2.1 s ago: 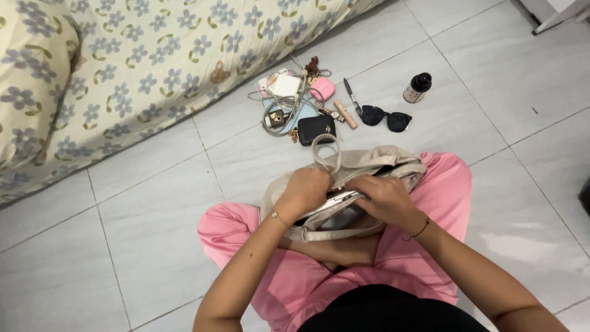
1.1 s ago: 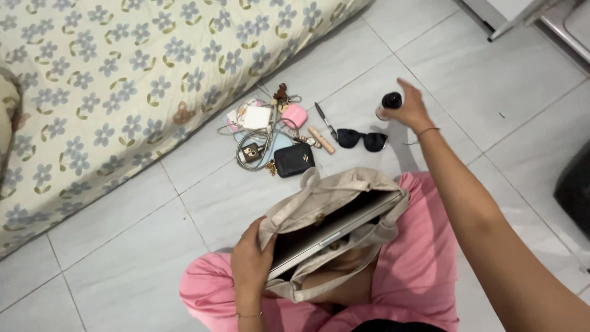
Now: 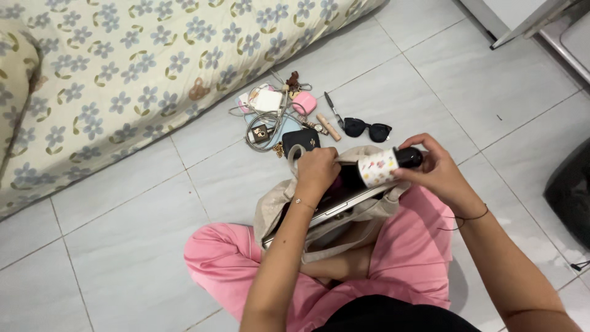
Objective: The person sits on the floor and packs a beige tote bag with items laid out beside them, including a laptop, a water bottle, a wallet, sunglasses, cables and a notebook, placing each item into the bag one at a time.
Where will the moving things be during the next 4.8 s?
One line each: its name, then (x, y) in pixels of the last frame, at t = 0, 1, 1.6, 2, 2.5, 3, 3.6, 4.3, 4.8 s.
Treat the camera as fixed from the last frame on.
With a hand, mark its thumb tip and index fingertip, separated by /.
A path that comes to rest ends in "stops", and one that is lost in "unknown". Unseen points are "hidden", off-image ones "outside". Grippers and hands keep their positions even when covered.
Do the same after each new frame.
left hand: (334, 163)/(333, 161) (333, 144)/(339, 142) (337, 152)/(340, 153) (340, 180)/(340, 177) (320, 214)/(319, 188) (273, 215)/(265, 190) (281, 201)/(271, 182) (282, 197)/(269, 180) (299, 212)/(291, 181)
right hand: (397, 172)/(402, 148) (343, 180)/(346, 179) (346, 171)/(348, 165) (384, 176)/(378, 178) (367, 139)/(370, 128) (387, 145)/(375, 126) (317, 210)/(293, 198) (295, 206)/(290, 199) (338, 171)/(333, 184)

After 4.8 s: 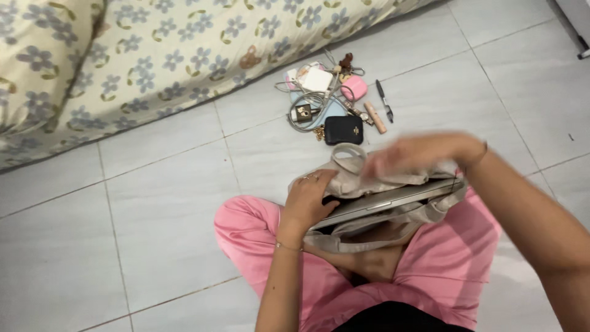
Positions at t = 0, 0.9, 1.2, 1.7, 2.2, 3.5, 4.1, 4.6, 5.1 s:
beige tote bag: (380, 203) (374, 200) (373, 204) (369, 200) (370, 199) (373, 195) (368, 207) (375, 205) (379, 202)
black zip wallet: (344, 130) (352, 130) (386, 127) (451, 130) (462, 149) (359, 176) hidden hidden hidden
peach cosmetic tube: (375, 118) (375, 118) (375, 118) (375, 118) (375, 118) (375, 118) (375, 118) (370, 122) (407, 124)
left hand: (334, 200)/(332, 167) (340, 195)/(323, 154) (383, 155)/(356, 111) (312, 158)/(310, 150) (363, 196)/(377, 191) (346, 162)/(342, 158) (350, 200)/(350, 198) (346, 212)/(345, 184) (327, 187)/(314, 172)
right hand: (384, 166)/(373, 178) (352, 135)/(355, 120) (396, 135)/(380, 101) (469, 127)/(448, 121) (485, 147)/(463, 137) (374, 183)/(366, 177) (410, 210)/(403, 199) (370, 137)/(379, 133) (437, 136)/(423, 122)

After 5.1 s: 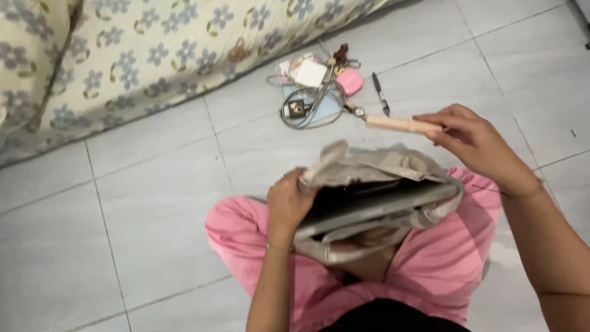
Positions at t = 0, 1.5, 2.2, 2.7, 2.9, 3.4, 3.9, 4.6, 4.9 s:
beige tote bag: (373, 203) (372, 210) (372, 206) (372, 199) (372, 200) (368, 207) (366, 209) (358, 204) (370, 199)
peach cosmetic tube: (403, 124) hidden hidden (323, 194) hidden hidden hidden hidden hidden
black and gray pen: (381, 94) (381, 94) (364, 112) hidden hidden hidden hidden hidden hidden
metal wristwatch: (359, 112) (359, 112) (359, 112) (359, 112) (359, 112) (359, 112) (359, 119) (398, 126) (352, 174)
left hand: (320, 187)/(308, 171) (323, 201)/(315, 183) (322, 190)/(310, 176) (324, 177)/(313, 164) (324, 177)/(314, 164) (322, 186)/(311, 172) (317, 195)/(308, 180) (318, 183)/(307, 167) (317, 175)/(308, 163)
right hand: (434, 137)/(420, 121) (381, 117)/(378, 129) (387, 129)/(381, 127) (360, 201)/(351, 194) (343, 195)/(338, 194) (357, 158)/(351, 163) (355, 126)/(361, 116) (425, 104)/(388, 97) (354, 174)/(333, 160)

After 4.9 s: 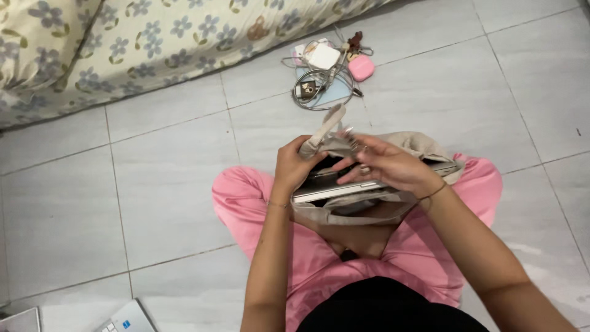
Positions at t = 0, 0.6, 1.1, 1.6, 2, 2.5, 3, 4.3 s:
beige tote bag: (373, 180) (373, 170) (367, 181) (359, 174) (379, 173) (366, 181) (375, 174) (362, 186)
pink earbud case: (360, 67) (360, 67) (360, 67) (362, 79) (395, 77) (397, 139) (348, 163) hidden
left hand: (324, 154)/(316, 142) (328, 147)/(319, 133) (328, 168)/(321, 156) (328, 178)/(322, 162) (331, 180)/(341, 147) (327, 151)/(326, 147) (332, 146)/(328, 140) (341, 189)/(350, 176)
right hand: (360, 151)/(341, 138) (317, 176)/(315, 175) (355, 117)/(342, 120) (348, 82)/(376, 72) (400, 68)/(393, 67) (411, 138)/(404, 127) (345, 174)/(353, 159) (331, 115)/(321, 78)

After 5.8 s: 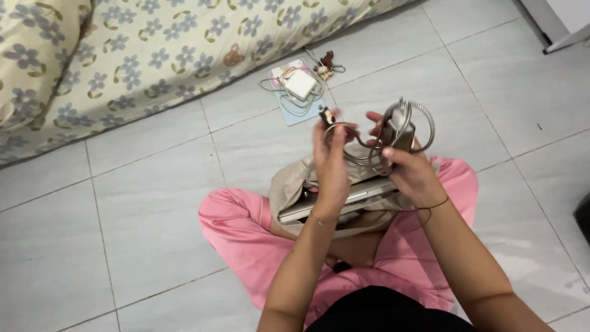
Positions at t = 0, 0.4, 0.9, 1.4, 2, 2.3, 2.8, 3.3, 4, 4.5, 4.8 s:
beige tote bag: (341, 194) (341, 194) (346, 191) (350, 183) (347, 177) (346, 172) (349, 179) (347, 190) (351, 198) (350, 184) (350, 184)
dark charger with coiled gray cable: (392, 136) (402, 147) (423, 124) (347, 171) (348, 162) (348, 162) (352, 167) hidden hidden hidden hidden
white charger with white cable: (300, 84) (300, 84) (300, 84) (300, 84) (300, 84) (300, 84) (300, 84) (300, 84) (299, 89) (294, 71) (313, 78)
left hand: (340, 125)/(338, 113) (398, 154)/(386, 120) (335, 175)/(333, 174) (335, 149)/(336, 146) (339, 143)/(338, 143) (342, 142)/(340, 142) (342, 149)/(341, 148) (341, 180)/(342, 175) (328, 241)/(334, 230) (262, 168)/(276, 157) (259, 120)/(296, 113)
right hand: (383, 152)/(376, 121) (395, 164)/(379, 156) (402, 150)/(400, 126) (365, 175)/(341, 151) (358, 173)/(356, 147) (351, 158)/(360, 146) (368, 163)/(376, 168) (371, 187)/(378, 189) (296, 127)/(295, 80) (296, 93)/(296, 58) (327, 105)/(307, 67)

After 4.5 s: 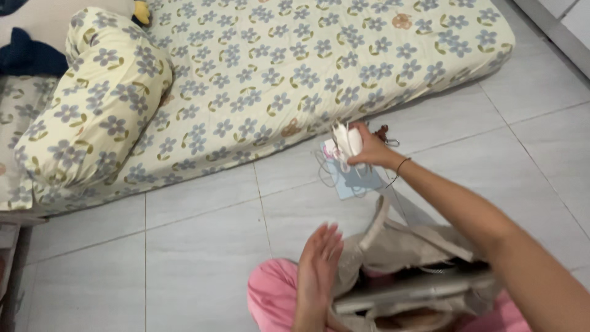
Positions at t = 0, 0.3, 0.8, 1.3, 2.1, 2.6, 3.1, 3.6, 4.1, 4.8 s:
beige tote bag: (415, 277) (415, 277) (415, 277) (415, 277) (408, 282) (410, 274) (411, 270) stops
white charger with white cable: (348, 144) (381, 172) (467, 206) (429, 247) (527, 255) (436, 261) (402, 265) (388, 249) (397, 265) (417, 249)
left hand: (312, 242)/(325, 229) (311, 189)/(347, 183) (357, 267)/(376, 234) (369, 212)/(370, 204) (414, 257)/(405, 230) (376, 237)/(367, 236) (378, 234)/(368, 231) (381, 233)/(371, 231) (379, 236)/(371, 229) (374, 238)/(367, 239)
right hand: (348, 163)/(349, 128) (392, 194)/(368, 150) (446, 213)/(443, 181) (427, 276)/(414, 212) (563, 271)/(492, 222) (451, 287)/(405, 236) (409, 282)/(382, 238) (396, 246)/(399, 242) (427, 271)/(398, 242) (355, 259)/(359, 258)

